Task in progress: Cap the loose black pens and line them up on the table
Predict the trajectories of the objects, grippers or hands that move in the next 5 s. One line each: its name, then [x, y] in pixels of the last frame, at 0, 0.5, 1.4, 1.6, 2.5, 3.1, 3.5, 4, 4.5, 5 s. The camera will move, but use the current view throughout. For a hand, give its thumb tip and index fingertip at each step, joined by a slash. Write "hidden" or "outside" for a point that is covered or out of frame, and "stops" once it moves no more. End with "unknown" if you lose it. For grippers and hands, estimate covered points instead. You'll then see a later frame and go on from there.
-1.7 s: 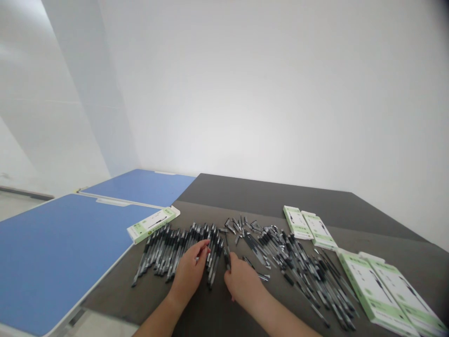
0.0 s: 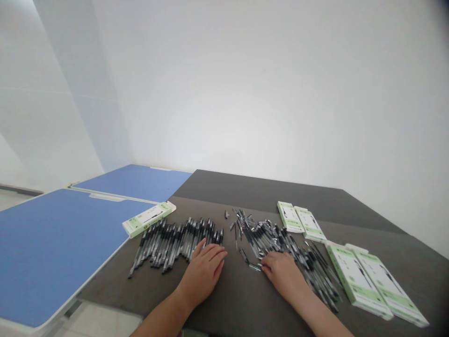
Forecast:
black gel pen: hidden hidden hidden hidden hidden [286, 276] [259, 259] [258, 260] stops
pen ink refill: hidden hidden hidden hidden [250, 266] [244, 253] [234, 239] stops
silver pen tip cone: hidden [256, 274] [231, 232] [231, 235] [243, 250] hidden hidden hidden hidden hidden
left hand: [222, 263]/[232, 255] [235, 272]/[243, 261] [229, 231]/[230, 230] [230, 234]/[231, 233] [243, 245]/[247, 244] [235, 237]/[239, 236] [221, 228]/[224, 225] stops
right hand: [265, 265]/[262, 268] [260, 277]/[257, 280] [251, 243]/[251, 246] [254, 243]/[252, 245] [257, 263]/[255, 274] [295, 283]/[293, 291] [267, 273]/[260, 270] [267, 268]/[263, 271] stops

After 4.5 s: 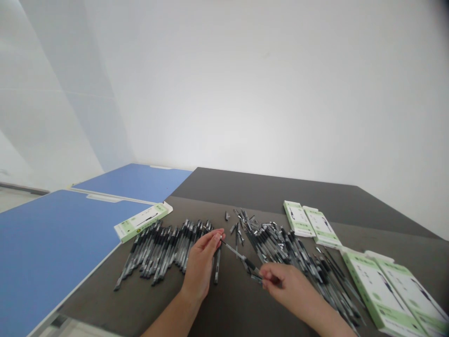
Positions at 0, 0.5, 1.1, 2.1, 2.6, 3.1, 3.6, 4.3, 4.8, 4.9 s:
black gel pen: [258, 271] [258, 272] [259, 264] [251, 265] [250, 266] [256, 256] [270, 245] [262, 265] [253, 271] [254, 269]
silver pen tip cone: hidden hidden hidden [237, 251] [240, 255] [246, 243] hidden hidden hidden hidden
clear pen cap: hidden hidden hidden hidden hidden [246, 264] [249, 264] [238, 251] [237, 262] [239, 259]
left hand: [219, 237]/[221, 231] [219, 236]/[221, 231] [225, 240]/[228, 236] [236, 250]/[240, 249] [238, 252]/[243, 251] [238, 250]/[242, 244] [246, 264]/[251, 265] [234, 255]/[236, 251] [237, 266]/[243, 261] [228, 262]/[234, 249]
right hand: [267, 282]/[265, 285] [268, 282]/[265, 285] [264, 277]/[259, 276] [257, 269]/[252, 276] [253, 275]/[252, 273] [258, 261]/[253, 262] [274, 248]/[267, 249] [262, 267]/[254, 272] [256, 274]/[252, 285] [257, 272]/[251, 279]

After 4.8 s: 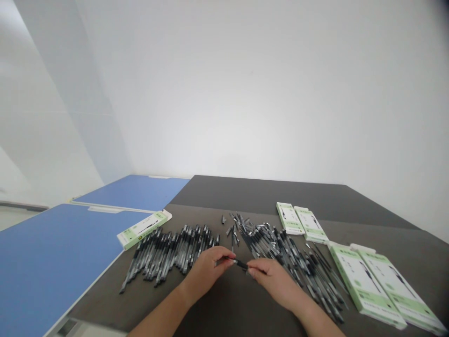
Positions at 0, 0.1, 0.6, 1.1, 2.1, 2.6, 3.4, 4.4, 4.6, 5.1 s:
black gel pen: [246, 267] [247, 265] [225, 264] [216, 273] stops
black gel pen: hidden hidden hidden hidden hidden [263, 239] [240, 252] [238, 255] [246, 247] [257, 233]
left hand: [232, 263]/[237, 258] [224, 260]/[229, 248] [199, 255]/[206, 250] [201, 258]/[209, 253] [204, 255]/[211, 249] [232, 246]/[231, 246] [222, 231]/[222, 238] [225, 236]/[229, 238] [222, 236]/[226, 232] [238, 245]/[241, 246]
right hand: [249, 269]/[246, 280] [250, 268]/[246, 275] [228, 270]/[228, 257] [265, 244]/[264, 248] [265, 244]/[266, 248] [265, 242]/[263, 250] [244, 263]/[241, 269] [243, 267]/[242, 271] [247, 258]/[245, 262] [256, 244]/[252, 246]

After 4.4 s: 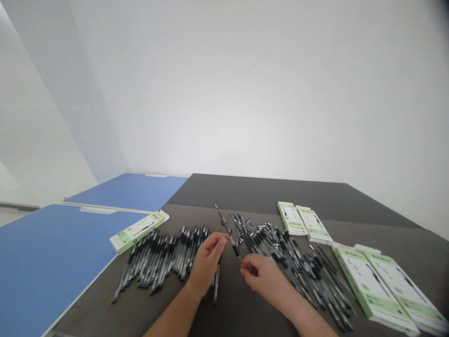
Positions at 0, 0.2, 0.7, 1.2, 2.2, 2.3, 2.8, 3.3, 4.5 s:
black gel pen: [240, 258] [249, 250] [261, 236] [263, 232] [242, 255] [242, 255] [246, 256] [241, 254] [240, 255]
silver pen tip cone: hidden hidden hidden hidden [220, 235] [222, 235] [224, 241] [225, 243] [227, 245]
left hand: [226, 239]/[231, 241] [223, 239]/[227, 234] [239, 247]/[243, 249] [243, 245]/[244, 248] [218, 237]/[219, 233] [218, 237]/[220, 234] [223, 241]/[223, 237] [224, 242]/[225, 239] [227, 245]/[229, 243]
right hand: [246, 271]/[244, 276] [250, 263]/[248, 267] [259, 247]/[255, 249] [261, 244]/[256, 244] [249, 264]/[244, 266] [250, 264]/[244, 267] [251, 260]/[243, 261] [245, 258]/[239, 249] [242, 259]/[239, 261]

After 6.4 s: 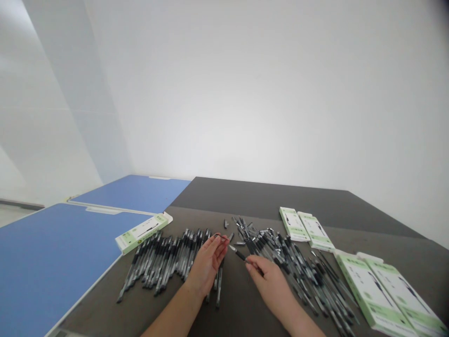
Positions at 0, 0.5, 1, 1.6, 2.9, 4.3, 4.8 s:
black gel pen: [246, 260] [246, 261] [244, 261] [229, 277] stops
clear pen cap: [223, 237] [232, 247] [235, 248] hidden hidden hidden hidden
left hand: [220, 239]/[221, 237] [234, 248]/[233, 241] [219, 239]/[218, 232] [218, 241]/[221, 235] [226, 245]/[230, 243] [208, 235]/[210, 234] [210, 236]/[212, 236]
right hand: [248, 264]/[244, 267] [248, 265]/[242, 267] [248, 263]/[243, 265] [238, 268]/[238, 268] [259, 255]/[258, 258] [250, 257]/[247, 269] [248, 259]/[248, 271]

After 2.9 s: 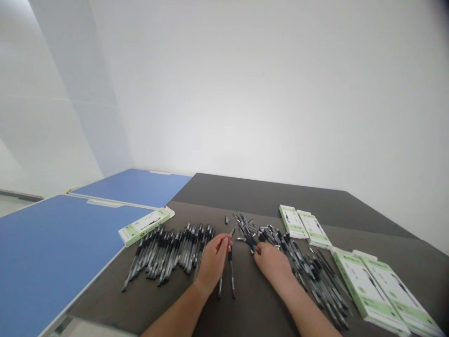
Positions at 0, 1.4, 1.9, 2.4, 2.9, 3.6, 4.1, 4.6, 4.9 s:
black gel pen: [253, 247] [250, 253] [250, 254] [251, 254] [259, 242] [269, 233] [253, 247] [249, 254] [249, 254]
left hand: [227, 239]/[232, 238] [211, 229]/[212, 229] [213, 230]/[214, 231] [214, 230]/[216, 231] [228, 238]/[230, 232] [251, 252]/[252, 253] [234, 240]/[231, 240] [232, 242]/[230, 240] [234, 245]/[232, 243]
right hand: [259, 250]/[258, 253] [250, 252]/[248, 263] [249, 253]/[248, 265] [250, 254]/[248, 263] [263, 241]/[256, 245] [271, 235]/[263, 240] [254, 249]/[251, 255] [249, 255]/[246, 261] [250, 255]/[246, 258]

